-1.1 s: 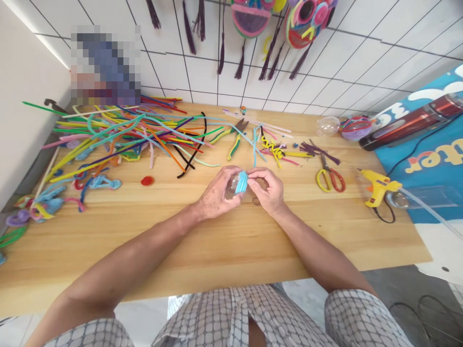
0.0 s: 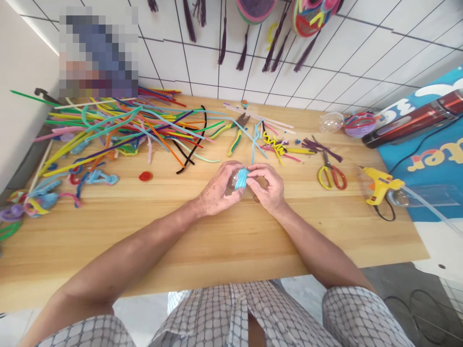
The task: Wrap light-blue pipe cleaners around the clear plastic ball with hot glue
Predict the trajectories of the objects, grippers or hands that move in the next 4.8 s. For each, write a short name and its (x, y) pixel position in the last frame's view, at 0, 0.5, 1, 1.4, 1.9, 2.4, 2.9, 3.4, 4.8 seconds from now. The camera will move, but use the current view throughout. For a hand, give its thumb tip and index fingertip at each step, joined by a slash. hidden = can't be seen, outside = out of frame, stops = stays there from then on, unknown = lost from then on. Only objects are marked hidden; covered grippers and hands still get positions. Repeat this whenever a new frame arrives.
clear plastic ball wrapped with light-blue pipe cleaner: (239, 179) (240, 180) (238, 176) (236, 172) (237, 171) stops
left hand: (240, 190)/(245, 169) (241, 191)/(244, 170) (241, 187)/(241, 166) (242, 184)/(238, 163) (243, 187)/(245, 185) (241, 186)/(244, 187) (240, 183)/(243, 182) (241, 184)/(247, 183) (241, 177)/(236, 154)
right hand: (246, 179)/(247, 177) (248, 179)/(246, 177) (254, 176)/(252, 177) (253, 175)/(251, 179) (245, 184)/(249, 186) (243, 187)/(247, 190) (243, 186)/(244, 185) (244, 182)/(247, 187) (371, 308)/(364, 296)

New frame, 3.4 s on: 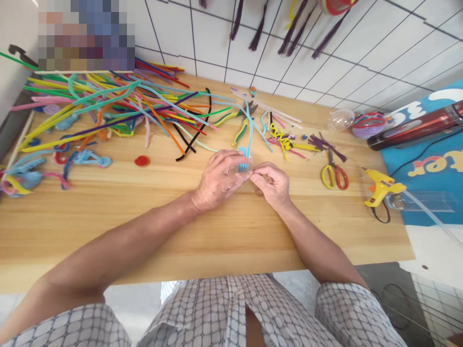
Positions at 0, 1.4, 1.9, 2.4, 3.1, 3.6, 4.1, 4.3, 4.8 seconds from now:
clear plastic ball wrapped with light-blue pipe cleaner: (243, 161) (241, 160) (242, 166) (242, 166) (242, 166) (244, 166) (245, 168) (244, 171) (242, 171)
yellow hot glue gun: (381, 185) (381, 185) (381, 185) (381, 185) (381, 185) (383, 184) (376, 177) (327, 166) (292, 163)
left hand: (246, 177)/(251, 176) (245, 170)/(242, 144) (276, 236)/(286, 207) outside/(282, 295) (218, 193)/(207, 161) (244, 175)/(249, 149) (245, 180)/(255, 151) (244, 182)/(256, 152) (244, 182)/(251, 156)
right hand: (250, 175)/(251, 180) (360, 303)/(354, 291) (282, 274)/(273, 273) unknown

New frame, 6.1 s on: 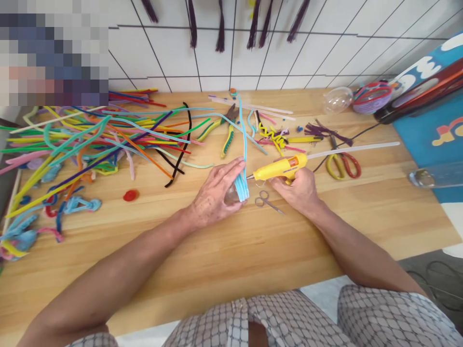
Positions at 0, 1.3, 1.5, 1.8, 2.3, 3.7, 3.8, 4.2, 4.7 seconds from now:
yellow hot glue gun: (281, 169) (281, 169) (281, 169) (281, 169) (280, 169) (281, 170) (280, 170) (281, 170) (331, 136)
right hand: (270, 176)/(270, 169) (273, 179)/(281, 184) (274, 179)/(282, 184) (274, 179)/(282, 184) (276, 180)/(284, 185) (279, 180)/(287, 186) (279, 180)/(287, 186) (279, 180)/(288, 186) (317, 147)/(315, 149)

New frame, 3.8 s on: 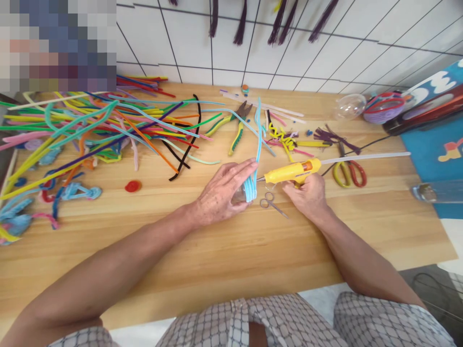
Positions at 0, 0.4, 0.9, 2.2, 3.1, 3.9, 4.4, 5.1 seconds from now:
yellow hot glue gun: (293, 173) (294, 173) (346, 142) hidden (403, 150) stops
left hand: (249, 196)/(260, 163) (250, 195)/(260, 162) (247, 195)/(257, 162) (246, 194)/(254, 159) (248, 195)/(253, 162) (249, 196)/(253, 166) (245, 194)/(250, 169) (246, 196)/(246, 175)
right hand: (286, 183)/(294, 189) (287, 183)/(295, 190) (328, 153)/(325, 154) unknown

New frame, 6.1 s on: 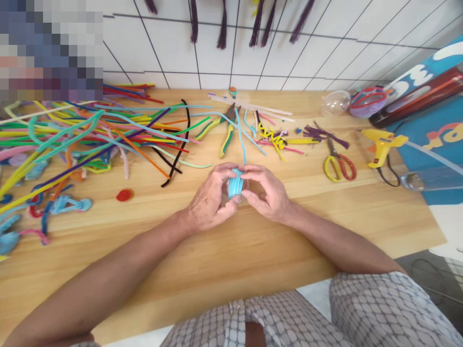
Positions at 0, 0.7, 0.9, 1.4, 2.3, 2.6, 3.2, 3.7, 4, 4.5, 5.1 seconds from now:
left hand: (238, 197)/(238, 176) (237, 199)/(242, 178) (237, 199)/(241, 177) (240, 199)/(240, 177) (238, 197)/(241, 175) (239, 197)/(240, 174) (239, 197)/(240, 174) (240, 198)/(246, 174) (238, 198)/(250, 179) (237, 197)/(245, 178) (235, 196)/(243, 177)

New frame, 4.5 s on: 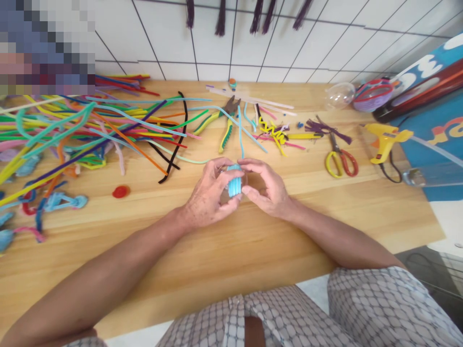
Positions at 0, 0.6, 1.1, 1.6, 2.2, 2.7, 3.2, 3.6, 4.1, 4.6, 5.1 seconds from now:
left hand: (237, 193)/(244, 174) (235, 192)/(243, 173) (235, 191)/(244, 174) (238, 192)/(245, 177) (236, 192)/(235, 159) (238, 190)/(240, 166) stops

